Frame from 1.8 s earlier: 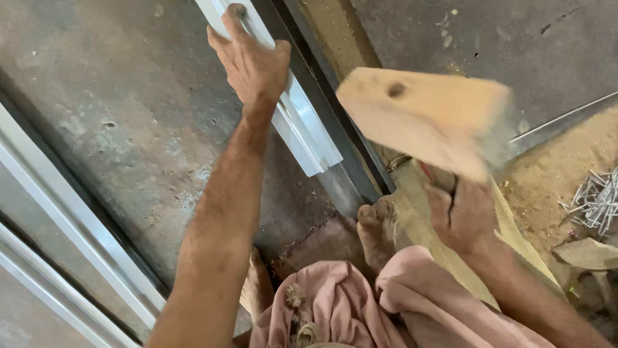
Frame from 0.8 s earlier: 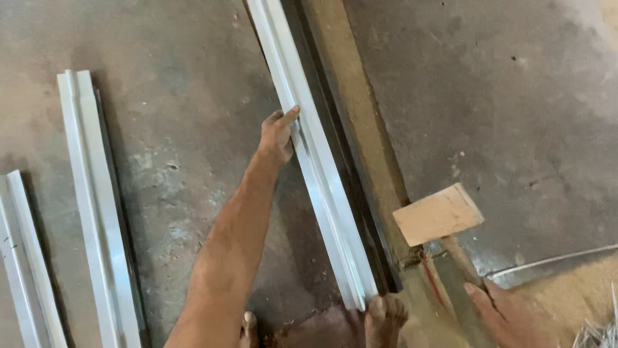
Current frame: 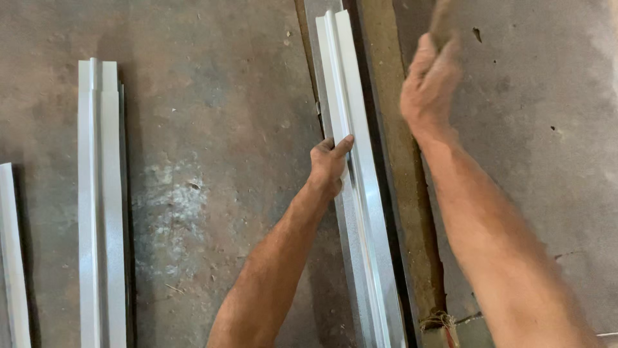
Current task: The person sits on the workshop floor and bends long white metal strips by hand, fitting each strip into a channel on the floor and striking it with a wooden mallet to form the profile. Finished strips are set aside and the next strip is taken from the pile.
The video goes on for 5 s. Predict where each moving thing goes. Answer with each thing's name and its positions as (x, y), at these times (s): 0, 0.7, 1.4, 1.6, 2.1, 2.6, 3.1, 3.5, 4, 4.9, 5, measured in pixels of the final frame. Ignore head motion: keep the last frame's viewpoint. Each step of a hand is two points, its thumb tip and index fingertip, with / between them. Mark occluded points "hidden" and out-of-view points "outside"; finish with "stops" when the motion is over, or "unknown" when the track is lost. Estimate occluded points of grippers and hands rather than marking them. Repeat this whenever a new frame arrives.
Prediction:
wooden mallet: (441, 17) (375, 20) (435, 67) (414, 41) (392, 78) (420, 94) (462, 141) (455, 222) (432, 117) (421, 136) (449, 136)
long white ribbed metal strip: (354, 174) (351, 174) (348, 172) (348, 169) (345, 167) (346, 164) (347, 157) (341, 159) (338, 158) (337, 157) (333, 153)
left hand: (350, 137)/(349, 141) (349, 138)/(351, 142) (345, 134)/(347, 137) (344, 134)/(346, 136) (343, 132)/(343, 136) (344, 131)/(345, 134) (346, 132)/(321, 112) (349, 117)/(343, 80) (350, 115)/(345, 80) (349, 128)/(342, 87) (350, 130)/(344, 88)
right hand: (435, 40)/(436, 23) (392, 73)/(409, 84) (422, 96)/(419, 113) (416, 116)/(415, 133) (407, 153)/(413, 171) (423, 174)/(427, 179) (469, 230)/(471, 247) (488, 320)/(497, 325) (431, 213)/(428, 223) (428, 237)/(434, 249) (439, 240)/(440, 247)

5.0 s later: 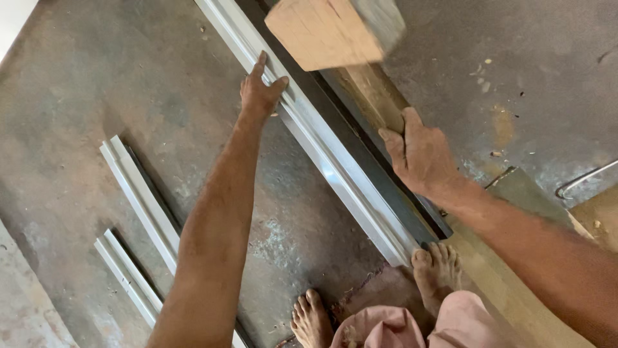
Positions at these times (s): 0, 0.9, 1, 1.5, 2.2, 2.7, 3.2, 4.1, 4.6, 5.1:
wooden mallet: (340, 37) (367, 61) (358, 96) (383, 88) (420, 152) (411, 159) (438, 243) (491, 142) stops
long white ribbed metal strip: (290, 108) (295, 119) (297, 119) (303, 126) (311, 139) (321, 148) (319, 148) (296, 200) (123, 239) (190, 194)
left hand: (289, 81)/(263, 49) (298, 104)/(272, 74) (297, 108)/(273, 80) (312, 125)/(286, 93) (326, 143)/(299, 109) (348, 173)/(318, 137) (347, 173)/(317, 136) (271, 194)/(262, 186) unknown
right hand: (383, 136)/(400, 140) (404, 158)/(421, 158) (404, 165)/(420, 157) (421, 184)/(440, 181) (442, 217)/(460, 214) (467, 256)/(486, 249) (484, 270)/(499, 257) (356, 255)/(366, 260) (329, 258)/(327, 220) (377, 188)/(370, 179)

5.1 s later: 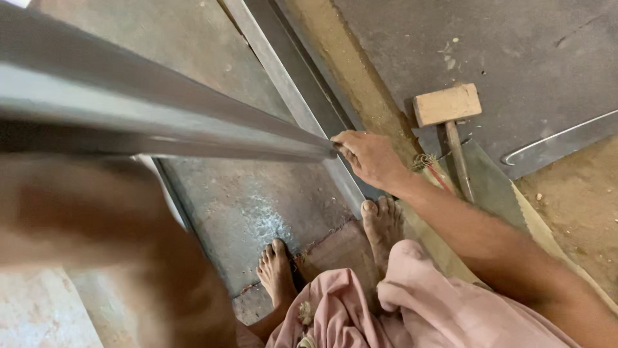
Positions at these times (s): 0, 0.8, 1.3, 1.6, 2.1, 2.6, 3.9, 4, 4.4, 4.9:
wooden mallet: (449, 114) (453, 118) (434, 121) (421, 160) (382, 166) (383, 158) outside outside outside outside
long white ribbed metal strip: (154, 111) (289, 94) (292, 103) (293, 106) (292, 107) (295, 111) (304, 81) stops
left hand: (172, 89)/(15, 163) (301, 86)/(269, 58) (301, 91)/(265, 67) (301, 91)/(268, 68) (301, 91)/(275, 70) (311, 110)/(289, 88) (285, 59)/(295, 64) stops
right hand: (341, 149)/(335, 140) (456, 166)/(477, 153) (443, 183)/(453, 189) (428, 199)/(441, 193) (419, 210)/(438, 205) (415, 199)/(434, 201) outside outside outside outside

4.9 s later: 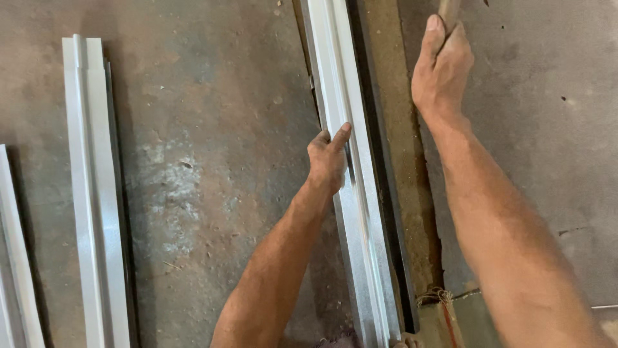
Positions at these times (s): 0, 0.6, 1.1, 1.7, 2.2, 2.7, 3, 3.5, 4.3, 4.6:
wooden mallet: (449, 12) (458, 37) (414, 33) (421, 65) (415, 88) (465, 238) (491, 137) (428, 116) (399, 138) (396, 169)
long white ribbed metal strip: (350, 155) (345, 152) (345, 154) (343, 154) (342, 153) (337, 137) (326, 141) (325, 134) (325, 148) (328, 154)
left hand: (347, 126)/(347, 132) (344, 126)/(344, 130) (341, 126)/(343, 129) (339, 126)/(341, 130) (338, 128)/(340, 130) (342, 85)/(317, 46) (344, 83)/(316, 40) (341, 83)/(312, 41) (340, 113)/(310, 74) (345, 127)/(314, 87)
right hand: (423, 34)/(419, 48) (424, 73)/(422, 86) (420, 113)/(420, 124) (426, 157)/(426, 166) (427, 179)/(429, 182) (503, 340)/(509, 344) (484, 270)/(481, 269) (423, 218)/(422, 224) (417, 248)/(424, 251) (422, 270)/(431, 273)

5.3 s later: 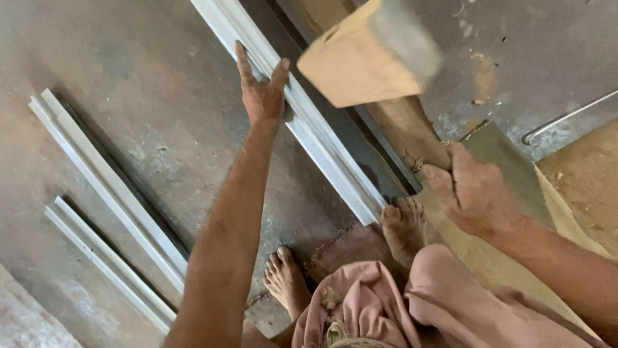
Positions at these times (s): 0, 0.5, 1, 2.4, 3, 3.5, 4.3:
wooden mallet: (373, 60) (381, 162) (444, 155) hidden hidden hidden (461, 94)
long white ribbed metal strip: (278, 82) (298, 114) (313, 122) outside outside outside outside
left hand: (288, 63)/(235, 42) (314, 99)/(262, 77) (311, 97)/(262, 76) outside outside outside (248, 306)/(209, 310)
right hand: (427, 177)/(443, 163) (448, 217)/(461, 204) (470, 233)/(490, 221) outside outside outside outside

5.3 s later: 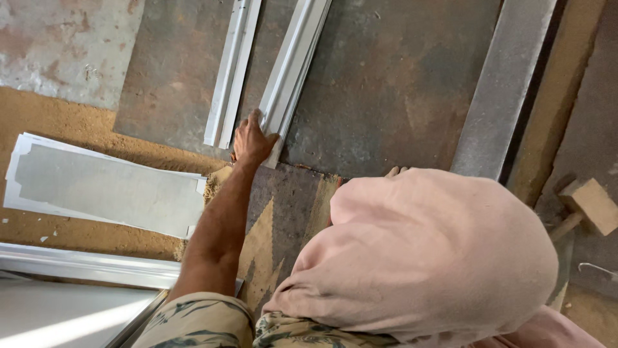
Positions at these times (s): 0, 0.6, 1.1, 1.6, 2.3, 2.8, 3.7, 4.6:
long white ribbed metal strip: (296, 43) (296, 66) (324, 23) (374, 27) (398, 79) (404, 79) (557, 112) (505, 85)
left hand: (279, 137)/(260, 114) (250, 141)/(255, 139) (296, 115)/(295, 119) (391, 100)/(387, 99) (391, 95)/(413, 105) (383, 101)/(416, 111) outside (514, 96)/(527, 55)
right hand: (306, 307)/(298, 296) (296, 294)/(309, 282) (335, 309)/(328, 285) (557, 203)/(571, 199) (410, 188)/(441, 161) (446, 171)/(450, 152) (550, 134)/(549, 130) (482, 175)/(486, 176)

